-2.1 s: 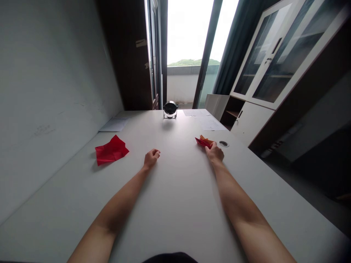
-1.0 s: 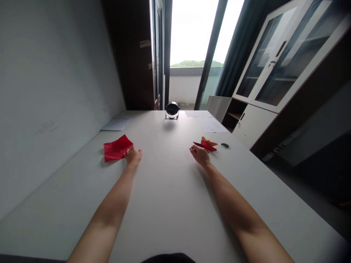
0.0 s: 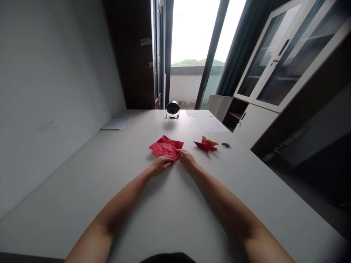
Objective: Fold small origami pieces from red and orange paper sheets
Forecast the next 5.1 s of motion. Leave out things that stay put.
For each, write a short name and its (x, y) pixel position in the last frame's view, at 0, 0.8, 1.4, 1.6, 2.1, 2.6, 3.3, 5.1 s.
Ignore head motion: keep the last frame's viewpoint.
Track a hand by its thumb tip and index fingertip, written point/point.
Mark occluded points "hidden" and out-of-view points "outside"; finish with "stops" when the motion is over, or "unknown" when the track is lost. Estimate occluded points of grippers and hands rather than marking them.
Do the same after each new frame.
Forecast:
red origami paper sheet: (166, 148) (169, 153) (170, 155) (171, 155) (170, 156) (170, 156) (170, 153) (174, 152)
left hand: (171, 163)/(176, 161) (164, 158)/(161, 149) (164, 159)/(161, 149) (163, 159)/(160, 149) (159, 152)/(159, 145) (162, 152)/(162, 152) (162, 150)/(163, 149) (171, 156)/(170, 150)
right hand: (178, 155)/(174, 151) (176, 160)/(176, 149) (176, 160)/(176, 152) (179, 157)/(179, 155) (181, 153)/(180, 154) (183, 149)/(181, 148) (184, 146)/(183, 147) (180, 149)/(179, 149)

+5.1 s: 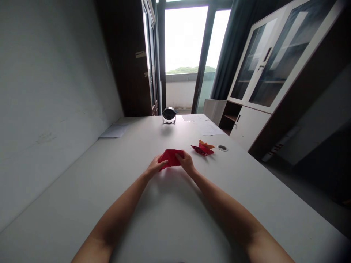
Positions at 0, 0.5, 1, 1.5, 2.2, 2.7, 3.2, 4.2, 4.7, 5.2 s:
red origami paper sheet: (171, 158) (171, 158) (168, 158) (166, 160) (163, 160) (162, 168) (164, 168) (163, 165) (164, 166) (162, 162)
left hand: (168, 162)/(168, 156) (166, 160)/(169, 162) (162, 156)/(167, 161) (161, 155)/(163, 161) (160, 156)/(163, 157) (163, 158)/(163, 162) (164, 159)/(164, 164) (159, 156)/(160, 162) (160, 156)/(160, 161) (157, 154)/(159, 158)
right hand: (177, 154)/(176, 155) (176, 155)/(177, 155) (176, 155)/(174, 154) (175, 157)/(171, 156) (174, 157)/(172, 161) (170, 162)/(172, 166) (171, 162)/(171, 162) (175, 157)/(175, 161) (176, 154)/(177, 159) (170, 160)/(168, 161)

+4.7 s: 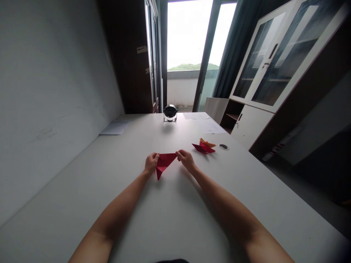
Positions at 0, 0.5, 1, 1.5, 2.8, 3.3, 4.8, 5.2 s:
right hand: (177, 152)/(177, 157) (171, 157)/(169, 159) (169, 157)/(168, 158) (171, 155)/(170, 153) (170, 158)/(169, 157) (169, 160)/(168, 158) (173, 158)/(172, 156) (173, 157)/(171, 155)

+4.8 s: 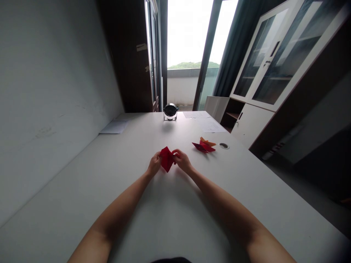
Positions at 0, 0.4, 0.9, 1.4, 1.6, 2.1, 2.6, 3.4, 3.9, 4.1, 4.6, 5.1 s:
red origami paper sheet: (167, 159) (166, 157) (167, 156) (168, 157) (169, 157) (167, 156) (166, 157) (170, 162) (169, 168) (169, 168) (167, 167) (165, 163)
left hand: (164, 155)/(166, 153) (161, 154)/(162, 151) (159, 155)/(160, 153) (161, 156)/(163, 153) (162, 154)/(163, 153) (158, 151)/(162, 152) (159, 152)/(162, 153) (166, 158)/(167, 156) (166, 157)/(167, 159) (166, 157)/(166, 158) (165, 156)/(165, 158) (162, 154)/(162, 156)

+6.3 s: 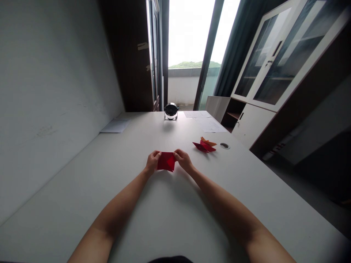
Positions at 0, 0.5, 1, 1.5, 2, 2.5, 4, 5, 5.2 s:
red origami paper sheet: (166, 161) (167, 163) (170, 163) (166, 155) (168, 153) stops
right hand: (174, 153)/(174, 156) (174, 154)/(174, 156) (174, 153)/(174, 155) (170, 159)/(168, 157) (173, 155)/(172, 156) stops

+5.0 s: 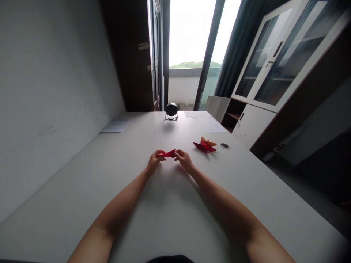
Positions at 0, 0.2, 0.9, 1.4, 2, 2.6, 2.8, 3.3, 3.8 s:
red origami paper sheet: (168, 154) (168, 153) (168, 154) (168, 158) (168, 163) (168, 164) (167, 165) (167, 165) (166, 162)
left hand: (164, 156)/(165, 153) (164, 156)/(164, 153) (164, 155)/(165, 154) (167, 156)/(167, 154) (168, 157)/(168, 159) (168, 158)/(168, 160) (168, 158)/(168, 162) (167, 157)/(167, 161) (165, 155)/(165, 159)
right hand: (174, 153)/(174, 155) (174, 153)/(174, 155) (173, 154)/(173, 157) (172, 156)/(174, 157) (169, 159)/(170, 160) stops

